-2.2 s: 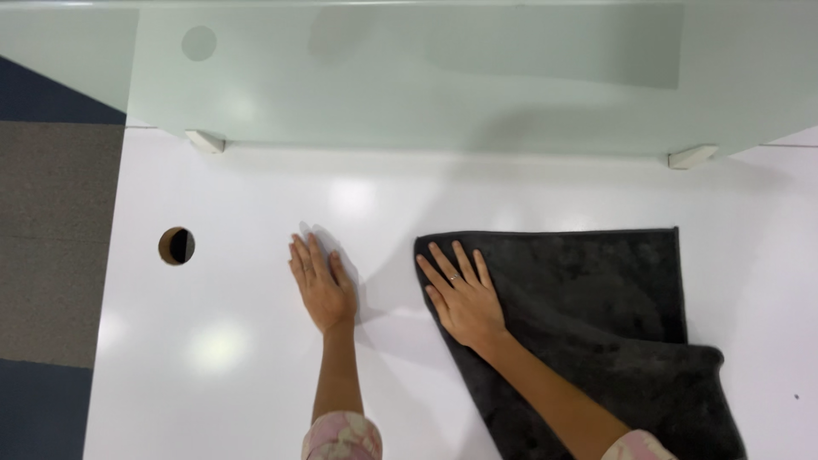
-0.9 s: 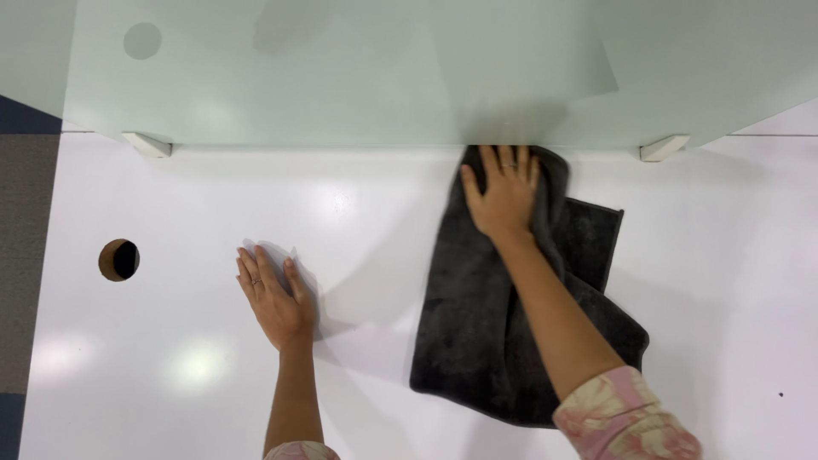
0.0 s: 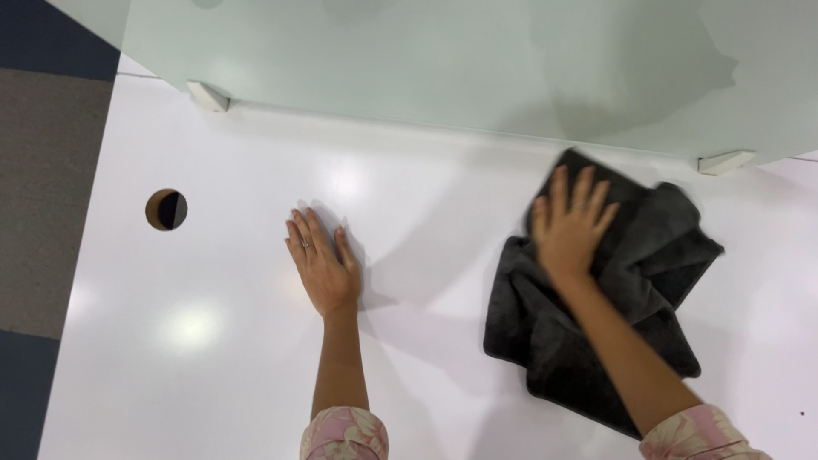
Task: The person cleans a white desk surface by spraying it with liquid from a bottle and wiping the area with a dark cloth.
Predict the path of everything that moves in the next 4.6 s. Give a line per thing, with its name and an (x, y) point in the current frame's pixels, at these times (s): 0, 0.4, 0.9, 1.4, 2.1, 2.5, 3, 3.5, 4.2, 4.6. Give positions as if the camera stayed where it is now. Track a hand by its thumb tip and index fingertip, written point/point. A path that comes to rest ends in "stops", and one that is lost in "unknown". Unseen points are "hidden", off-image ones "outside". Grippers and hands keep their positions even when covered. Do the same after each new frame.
dark grey cloth: (601, 294) (543, 332) (533, 284) (539, 282) (604, 279) (598, 355) (633, 379) (542, 412) (528, 307) (523, 309)
left hand: (337, 229)/(305, 208) (338, 229)/(308, 209) (336, 227)/(307, 208) (327, 225)/(300, 205) (299, 220)/(267, 201) (296, 217)/(263, 198) (338, 248)/(302, 231) (374, 262)/(341, 243) (379, 263)/(343, 244) (370, 263)/(337, 243)
right hand: (539, 201)/(562, 168) (413, 315)/(412, 276) (427, 177)/(437, 139) (479, 162)/(501, 128) (595, 175)/(625, 143) (575, 309)/(599, 272) (579, 322)/(612, 285) (437, 361)/(436, 325) (456, 190)/(467, 155) (450, 189)/(464, 154)

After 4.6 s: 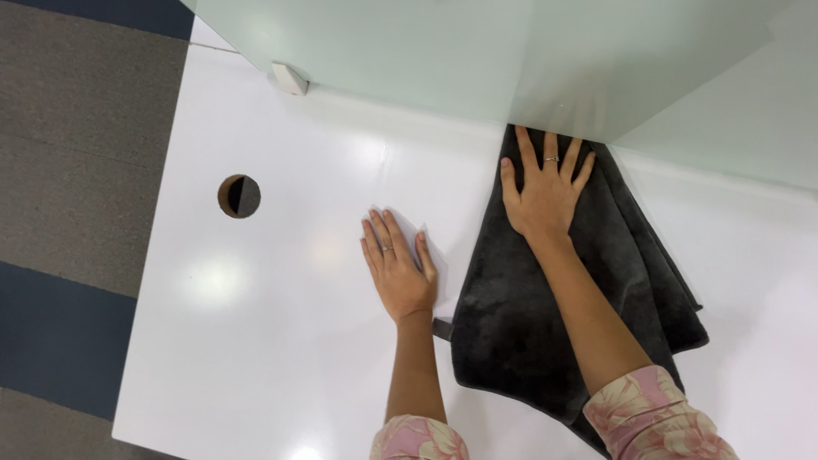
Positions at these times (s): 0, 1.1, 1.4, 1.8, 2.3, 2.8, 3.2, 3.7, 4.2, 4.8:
dark grey cloth: (573, 287) (492, 258) (500, 255) (573, 267) (649, 279) (620, 384) (622, 397) (548, 383) (515, 354) (605, 358)
left hand: (417, 233)/(383, 210) (391, 227)/(358, 200) (389, 226)/(356, 200) (374, 224)/(339, 197) (360, 218)/(323, 195) (321, 200)/(284, 180) (322, 204)/(287, 185) (351, 202)/(319, 179) (370, 206)/(336, 183) (385, 186)/(339, 163)
right hand: (505, 161)/(520, 125) (373, 222)/(358, 195) (390, 184)/(393, 143) (540, 175)/(563, 137) (662, 193)/(697, 166) (581, 362)/(594, 314) (591, 322)/(619, 291) (445, 321)/(458, 282) (409, 289)/(418, 254) (558, 305)/(580, 271)

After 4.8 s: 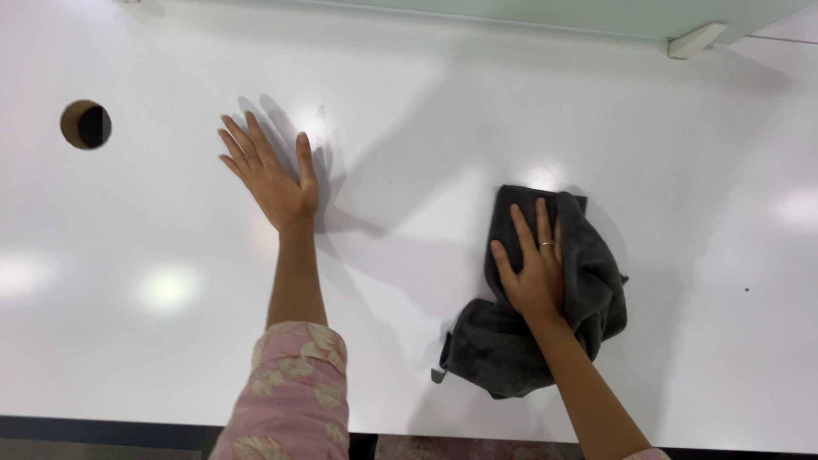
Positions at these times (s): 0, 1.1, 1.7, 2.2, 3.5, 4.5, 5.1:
dark grey cloth: (543, 291) (548, 282) (467, 308) (445, 279) (590, 283) (515, 306) (516, 293)
left hand: (298, 134)/(244, 112) (298, 239)/(284, 209) (314, 232)/(296, 202) (324, 233)/(307, 203) (307, 225)/(298, 201) (343, 262)/(340, 242) (509, 307)/(465, 263)
right hand: (495, 244)/(515, 207) (503, 231)/(538, 201) (354, 311)/(359, 273) (342, 240)/(350, 202) (547, 243)/(575, 215) (474, 303)/(503, 270) (550, 305)/(583, 269)

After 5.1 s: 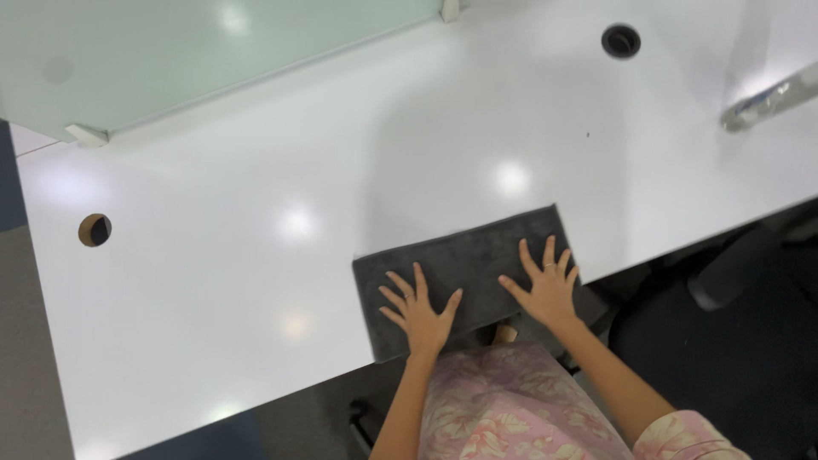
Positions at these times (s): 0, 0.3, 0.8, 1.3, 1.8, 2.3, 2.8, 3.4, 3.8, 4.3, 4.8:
dark grey cloth: (467, 279) (455, 289) (434, 285) (432, 300) (431, 265) (410, 200) (398, 165) (389, 148) (393, 143) (416, 146) (439, 132)
left hand: (461, 293)/(414, 265) (448, 295)/(403, 269) (433, 282)/(378, 257) (424, 261)/(369, 233) (415, 201)/(362, 177) (393, 139)/(333, 111) (379, 85)/(318, 58) (363, 62)/(310, 43) (381, 90)/(331, 66) (416, 105)/(365, 86) (432, 71)/(378, 51)
right hand: (500, 280)/(522, 240) (492, 294)/(507, 247) (458, 310)/(464, 245) (456, 300)/(459, 225) (444, 235)/(450, 164) (422, 169)/(429, 93) (404, 120)/(418, 36) (395, 100)/(414, 17) (409, 117)/(429, 48) (444, 86)/(494, 37) (450, 50)/outside

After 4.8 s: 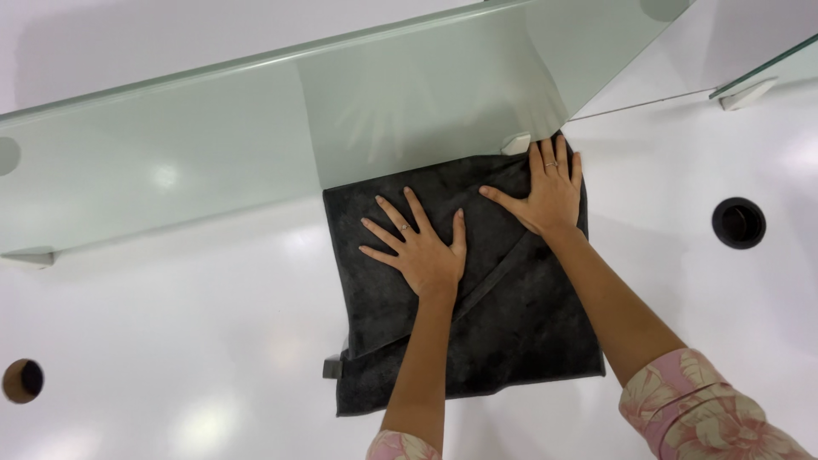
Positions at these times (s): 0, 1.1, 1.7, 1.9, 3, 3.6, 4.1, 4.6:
dark grey cloth: (463, 275) (445, 262) (434, 258) (428, 255) (456, 360) (458, 327) (453, 315) (445, 336)
left hand: (459, 214)/(404, 190) (441, 189)/(393, 167) (427, 199)/(386, 175) (427, 214)/(390, 192) (460, 334)/(422, 307) (458, 277)/(417, 252) (453, 279)/(418, 256) (461, 323)/(425, 295)
right hand: (480, 193)/(536, 139) (477, 175)/(518, 125) (466, 179)/(507, 131) (468, 200)/(501, 155) (494, 332)/(523, 283) (484, 265)/(510, 215) (489, 274)/(509, 231) (495, 336)/(515, 292)

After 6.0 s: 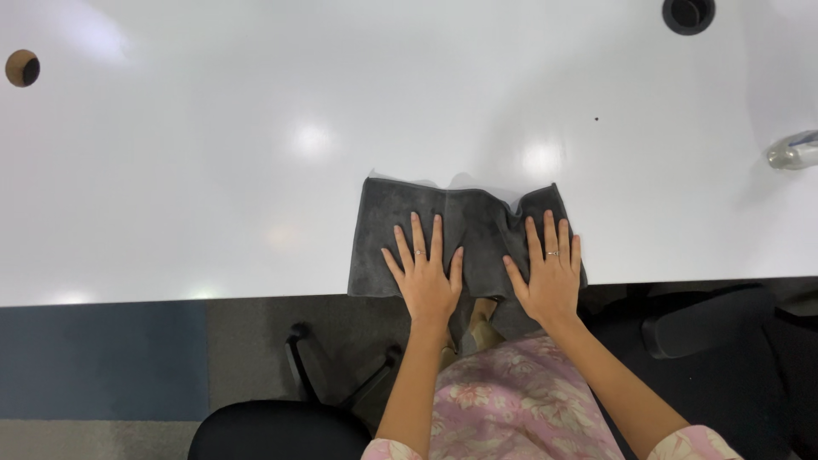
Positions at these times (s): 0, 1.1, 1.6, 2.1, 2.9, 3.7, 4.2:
dark grey cloth: (465, 243) (452, 237) (453, 268) (453, 268) hidden hidden hidden
black office chair: (709, 377) (709, 377) (709, 377) (709, 377) (812, 419) outside outside
left hand: (459, 249)/(438, 217) (442, 252)/(419, 224) (657, 266)/(646, 226) outside outside outside outside
right hand: (509, 258)/(532, 220) (576, 290)/(599, 241) (817, 336)/outside outside outside outside outside

